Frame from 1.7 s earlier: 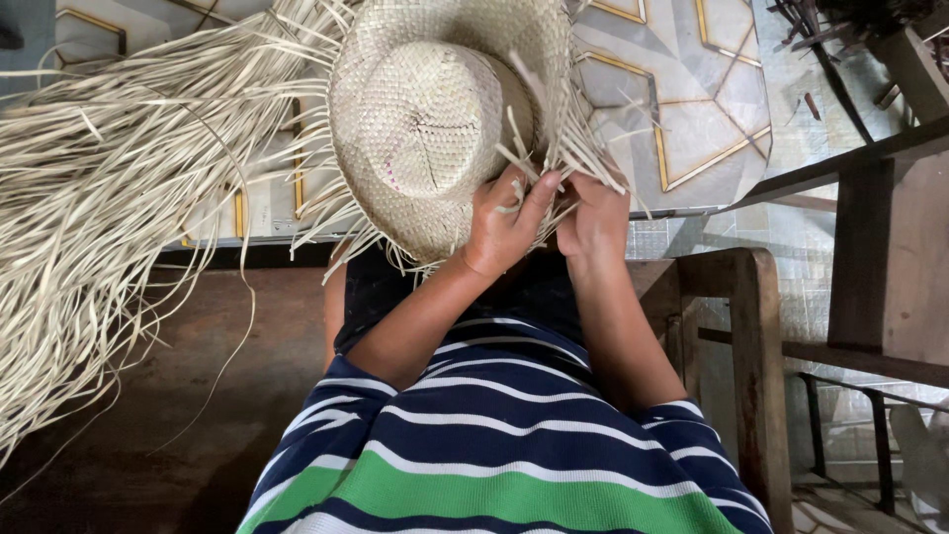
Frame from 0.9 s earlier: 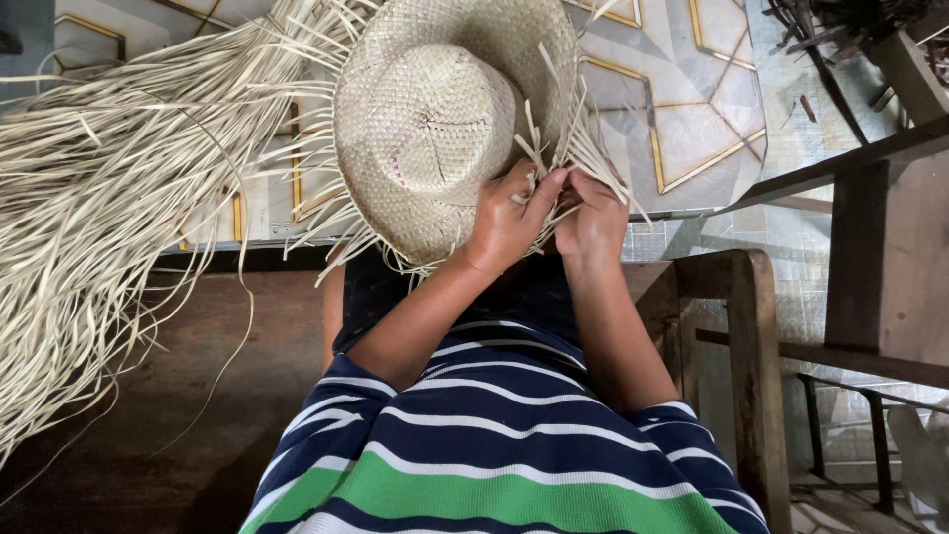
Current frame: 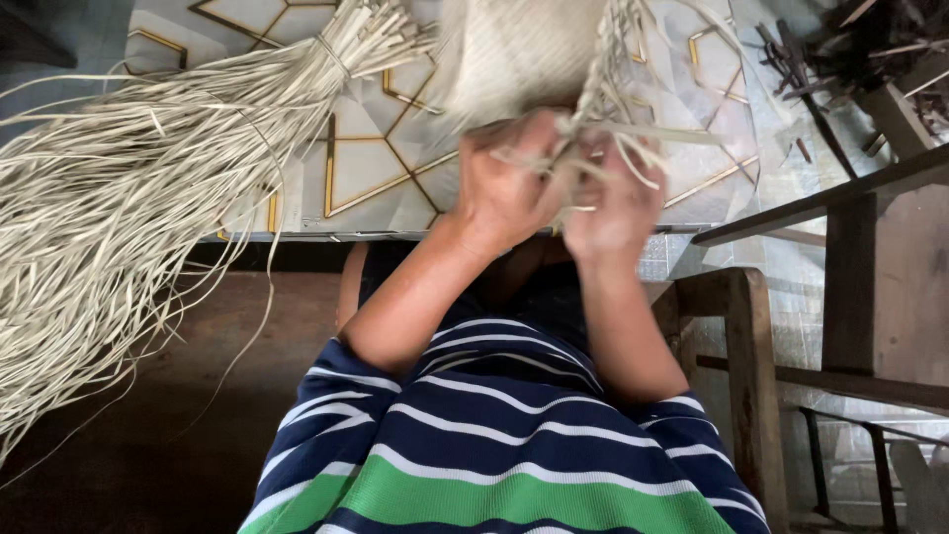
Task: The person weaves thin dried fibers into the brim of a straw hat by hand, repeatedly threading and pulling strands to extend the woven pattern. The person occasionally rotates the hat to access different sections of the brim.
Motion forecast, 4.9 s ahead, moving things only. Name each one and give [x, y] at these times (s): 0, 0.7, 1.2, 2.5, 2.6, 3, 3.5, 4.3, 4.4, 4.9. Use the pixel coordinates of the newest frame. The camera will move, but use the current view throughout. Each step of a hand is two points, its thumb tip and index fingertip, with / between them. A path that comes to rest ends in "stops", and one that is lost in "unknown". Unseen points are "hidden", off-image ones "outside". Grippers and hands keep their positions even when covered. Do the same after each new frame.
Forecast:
woven straw hat: [526, 52] [577, 78] [542, 75] [545, 95] [545, 92] [551, 91] [551, 90] [563, 94] stops
left hand: [575, 142]/[562, 144] [606, 110]/[593, 139] [575, 102]/[581, 147] [573, 152]/[578, 187] [572, 151]/[577, 191] [600, 148]/[605, 177] [591, 150]/[595, 184] [603, 171]/[606, 192] [603, 176]/[607, 195] [603, 164]/[607, 195]
right hand: [606, 139]/[612, 147] [668, 94]/[662, 111] [598, 179]/[589, 155] [598, 169]/[601, 172] [591, 184]/[590, 179] [613, 170]/[620, 172] [591, 190]/[594, 183] [613, 198]/[614, 197] stops

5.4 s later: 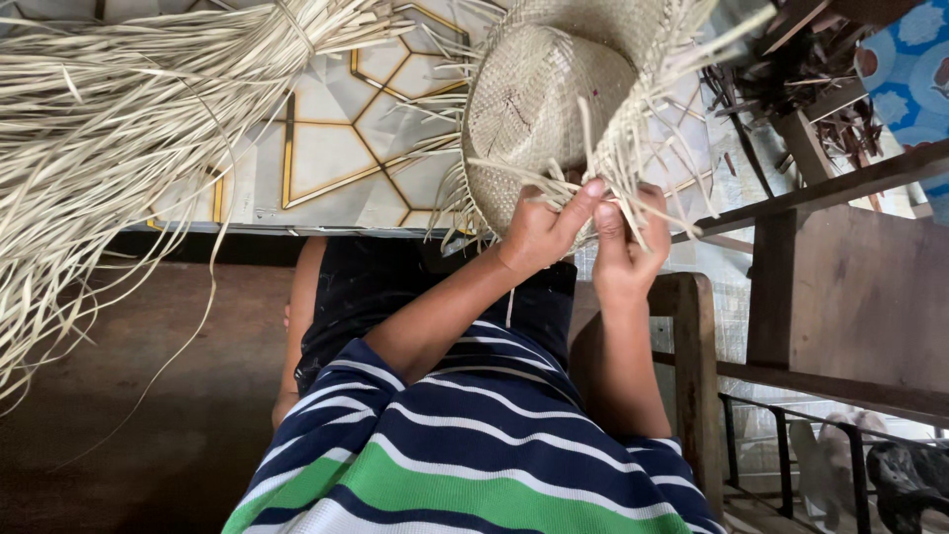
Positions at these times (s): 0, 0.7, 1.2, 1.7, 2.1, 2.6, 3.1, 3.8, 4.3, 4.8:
woven straw hat: [560, 101] [547, 93] [550, 97] [552, 98] [554, 103] [562, 105] [564, 124] [561, 121] [519, 109] [499, 90]
left hand: [612, 173]/[608, 192] [578, 184]/[585, 192] [589, 174]/[594, 184] [607, 179]/[604, 190] [603, 191]/[600, 215] [604, 198]/[594, 204] [595, 198]/[585, 186] [603, 171]/[577, 159] [539, 126]/[552, 122] [542, 145]/[552, 166]
right hand: [605, 196]/[605, 202] [621, 185]/[614, 181] [588, 210]/[599, 196] [613, 200]/[609, 205] [606, 206]/[621, 206] [614, 197]/[660, 197] [687, 176]/[719, 174] [668, 301]/[646, 329] outside [553, 204]/[570, 188]

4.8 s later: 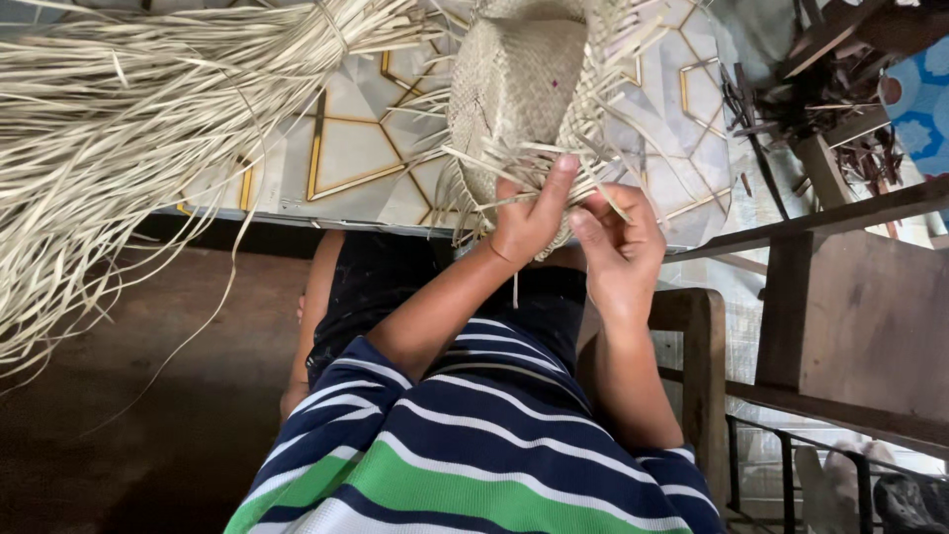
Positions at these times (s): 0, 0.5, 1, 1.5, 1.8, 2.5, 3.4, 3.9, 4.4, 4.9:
woven straw hat: [531, 96] [546, 105] [548, 110] [555, 116] [545, 118] [551, 119] [550, 125] [554, 127] stops
left hand: [569, 152]/[577, 173] [593, 171]/[598, 176] [585, 162]/[591, 183] [603, 173]/[604, 188] [597, 179]/[606, 201] [612, 182]/[613, 193] [609, 198]/[609, 204] [607, 189]/[609, 218] [600, 204]/[608, 213] [620, 198]/[619, 216]
right hand: [576, 210]/[594, 196] [615, 194]/[615, 198] [610, 205]/[611, 193] [614, 199]/[607, 209] [606, 190]/[622, 199] [614, 203]/[617, 212] [632, 196]/[633, 207] [609, 221]/[626, 212] [630, 198]/[633, 203] [617, 219]/[627, 212]

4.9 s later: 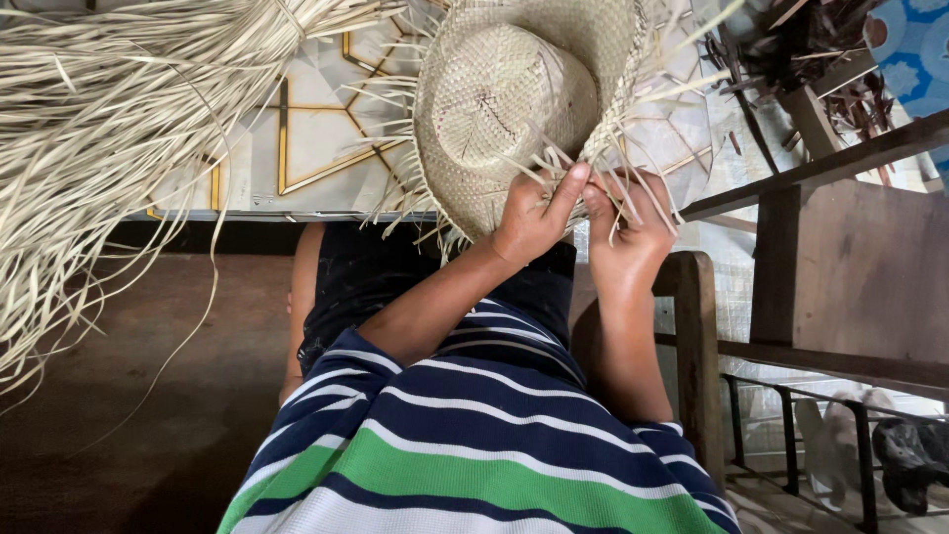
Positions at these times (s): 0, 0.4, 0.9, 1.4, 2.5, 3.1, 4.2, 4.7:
woven straw hat: [519, 101] [516, 98] [508, 97] [469, 100] [480, 112] [474, 112] stops
left hand: [588, 163]/[589, 181] [583, 175]/[575, 186] [579, 175]/[575, 176] [561, 140]/[534, 157] [577, 160]/[556, 177] [569, 155]/[552, 172] [566, 161]/[549, 172] [574, 163]/[558, 167]
right hand: [586, 185]/[595, 176] [597, 171]/[598, 179] [595, 170]/[594, 175] [543, 182]/[547, 179] [578, 175]/[573, 185] [570, 183]/[575, 180] [564, 188]/[567, 181] [563, 182]/[563, 183]

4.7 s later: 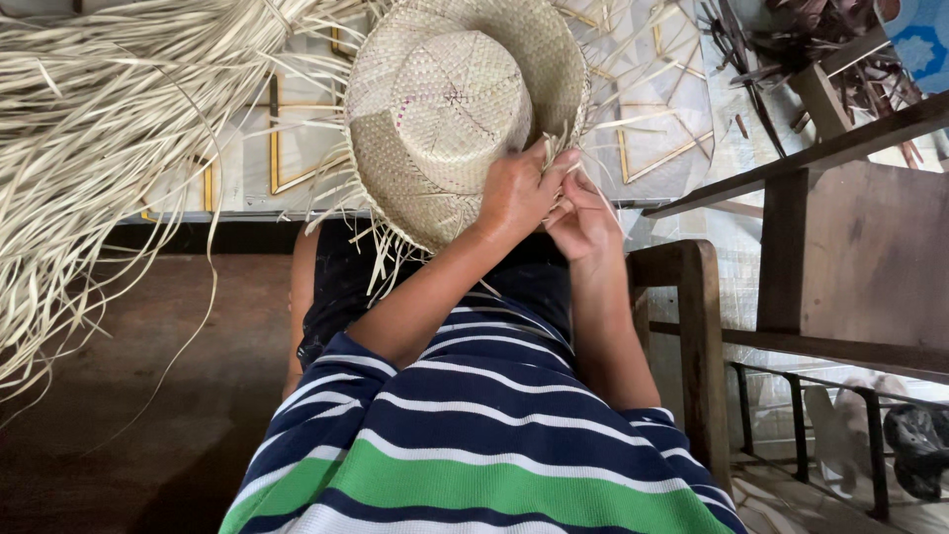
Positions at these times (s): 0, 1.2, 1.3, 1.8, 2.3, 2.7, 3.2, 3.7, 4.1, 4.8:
woven straw hat: [463, 108] [468, 113] [469, 109] [464, 108] [466, 115] [468, 115] [478, 115] [481, 114] [473, 119] [445, 106]
left hand: [572, 154]/[556, 158] [574, 166]/[564, 174] [574, 162]/[565, 166] [574, 147]/[557, 170] [575, 154]/[555, 170] [573, 164]/[557, 171] [577, 168]/[563, 172] [577, 187]/[566, 169] [559, 166]/[554, 161] [530, 139]/[521, 161]
right hand: [562, 174]/[562, 175] [575, 170]/[585, 162] [583, 166]/[601, 160] [565, 181]/[568, 167] [566, 181]/[569, 182] [572, 178]/[574, 182] [579, 171]/[580, 183] [607, 165]/[617, 156] [566, 190]/[574, 176] [792, 157]/[825, 142]

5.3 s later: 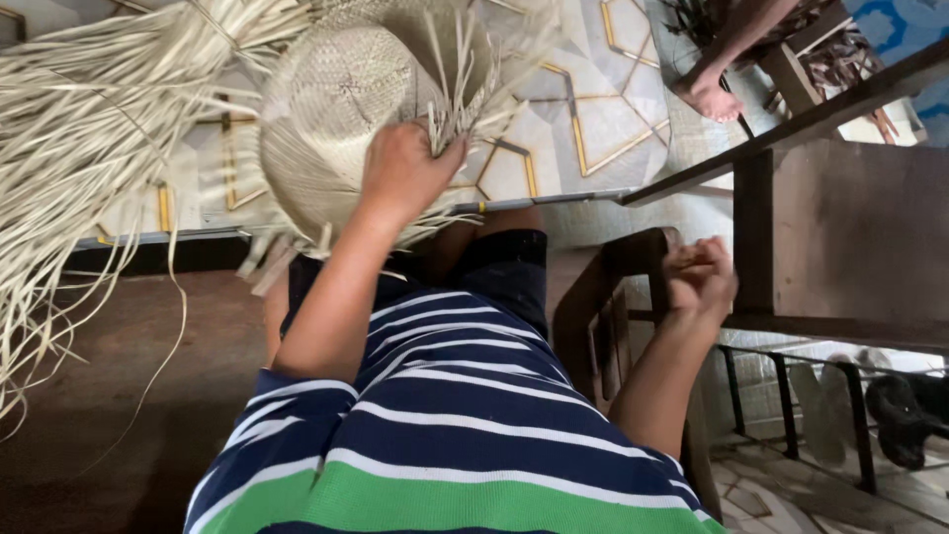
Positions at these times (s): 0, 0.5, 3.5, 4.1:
woven straw hat: [371, 111] [372, 107] outside [304, 116]
left hand: [466, 138]/[426, 167] [488, 159]/[457, 167] outside/[74, 61] [442, 164]/[434, 155]
right hand: [708, 239]/[712, 250] [715, 280]/[714, 267] [638, 277]/[643, 268] [698, 290]/[694, 295]

